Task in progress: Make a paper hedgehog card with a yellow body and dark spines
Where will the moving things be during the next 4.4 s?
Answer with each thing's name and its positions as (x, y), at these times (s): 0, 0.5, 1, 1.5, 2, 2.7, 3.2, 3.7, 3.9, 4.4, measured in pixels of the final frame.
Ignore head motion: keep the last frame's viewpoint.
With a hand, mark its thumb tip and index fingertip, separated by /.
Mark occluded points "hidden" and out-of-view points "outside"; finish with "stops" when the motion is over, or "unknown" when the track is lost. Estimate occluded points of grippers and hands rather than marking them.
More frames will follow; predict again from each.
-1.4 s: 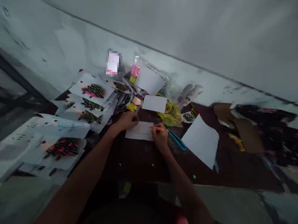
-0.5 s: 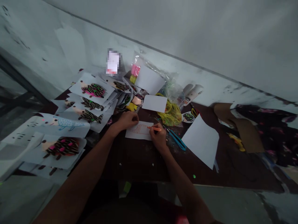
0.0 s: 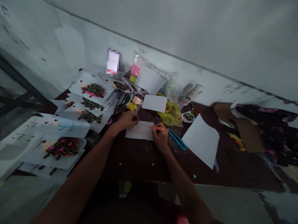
orange marker pen: (158, 128) (157, 129) (156, 129) (150, 130) (150, 130) (152, 129) (152, 130) (153, 129) stops
right hand: (154, 126)/(154, 130) (153, 127)/(153, 130) (151, 127)/(151, 130) (145, 127)/(145, 129) (145, 128)/(146, 130) (147, 127)/(148, 130) (148, 128)/(147, 131) (149, 127)/(149, 130) (149, 128)/(149, 131) (151, 127)/(152, 130)

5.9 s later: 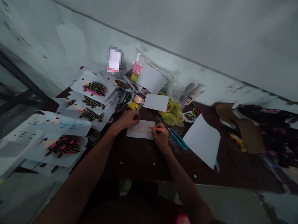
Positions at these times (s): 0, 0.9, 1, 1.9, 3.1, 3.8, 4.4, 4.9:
orange marker pen: (158, 129) (158, 128) (161, 128) (160, 129) (160, 129) (160, 130) (152, 131) (151, 131)
right hand: (154, 127)/(154, 130) (155, 127)/(155, 131) (156, 127)/(157, 131) (155, 128)/(156, 131) (156, 128)/(157, 132) (154, 129)/(156, 133) (147, 129)/(147, 132) (146, 129)/(147, 132)

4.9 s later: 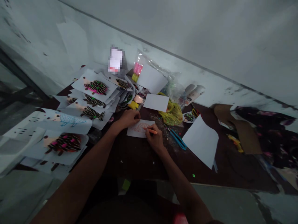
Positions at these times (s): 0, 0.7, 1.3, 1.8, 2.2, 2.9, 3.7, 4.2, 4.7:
orange marker pen: (151, 131) (152, 131) (153, 131) (154, 131) (154, 130) (156, 131) (155, 130) (159, 130) (157, 128)
right hand: (147, 129)/(147, 131) (147, 128)/(148, 131) (148, 128)/(149, 131) (148, 129)/(149, 132) (150, 129)/(150, 131) (151, 129)/(151, 132) (151, 129)/(152, 132) (155, 127)/(155, 131) (154, 126)/(153, 129)

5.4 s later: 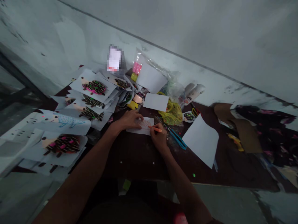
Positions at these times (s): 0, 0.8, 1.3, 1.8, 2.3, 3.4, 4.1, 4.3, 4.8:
orange marker pen: (156, 129) (157, 129) (157, 129) (158, 129) (158, 129) (148, 128) stops
left hand: (140, 127)/(142, 121) (141, 127)/(143, 120) (140, 127)/(143, 120) (141, 127)/(143, 120) (141, 128)/(143, 120) (136, 119)/(142, 118) stops
right hand: (152, 127)/(152, 129) (153, 127)/(153, 130) (153, 127)/(153, 130) (154, 127)/(154, 130) (154, 127)/(155, 131) (144, 126)/(144, 128) (145, 127)/(145, 129) stops

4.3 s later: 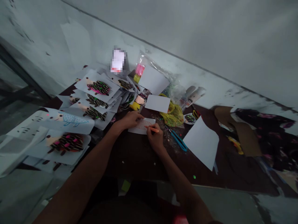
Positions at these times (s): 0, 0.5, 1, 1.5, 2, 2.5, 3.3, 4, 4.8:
left hand: (138, 120)/(143, 119) (138, 119)/(143, 119) (138, 120)/(143, 119) (138, 120)/(143, 119) (138, 120)/(143, 119) (140, 126)/(144, 119) stops
right hand: (148, 127)/(148, 129) (147, 128)/(148, 130) (151, 127)/(151, 130) (149, 128)/(150, 130) (152, 127)/(153, 130) (151, 128)/(151, 130) (153, 128)/(153, 131) stops

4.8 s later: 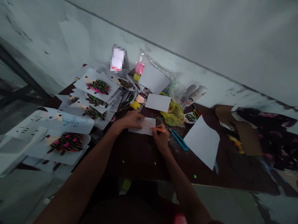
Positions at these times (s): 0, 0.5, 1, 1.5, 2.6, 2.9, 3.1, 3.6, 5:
orange marker pen: (159, 129) (160, 129) (159, 129) (159, 129) (148, 127) (154, 127) stops
left hand: (141, 127)/(144, 119) (138, 119)/(143, 118) (140, 118)/(142, 116) (141, 114)/(142, 117) (137, 118)/(142, 118) (135, 118)/(142, 118) (138, 117)/(143, 116) (141, 115)/(141, 117) (141, 114)/(141, 116)
right hand: (154, 127)/(155, 131) (156, 127)/(156, 130) (156, 127)/(155, 130) (155, 126)/(154, 130) (142, 126)/(142, 129) (149, 125)/(149, 128) stops

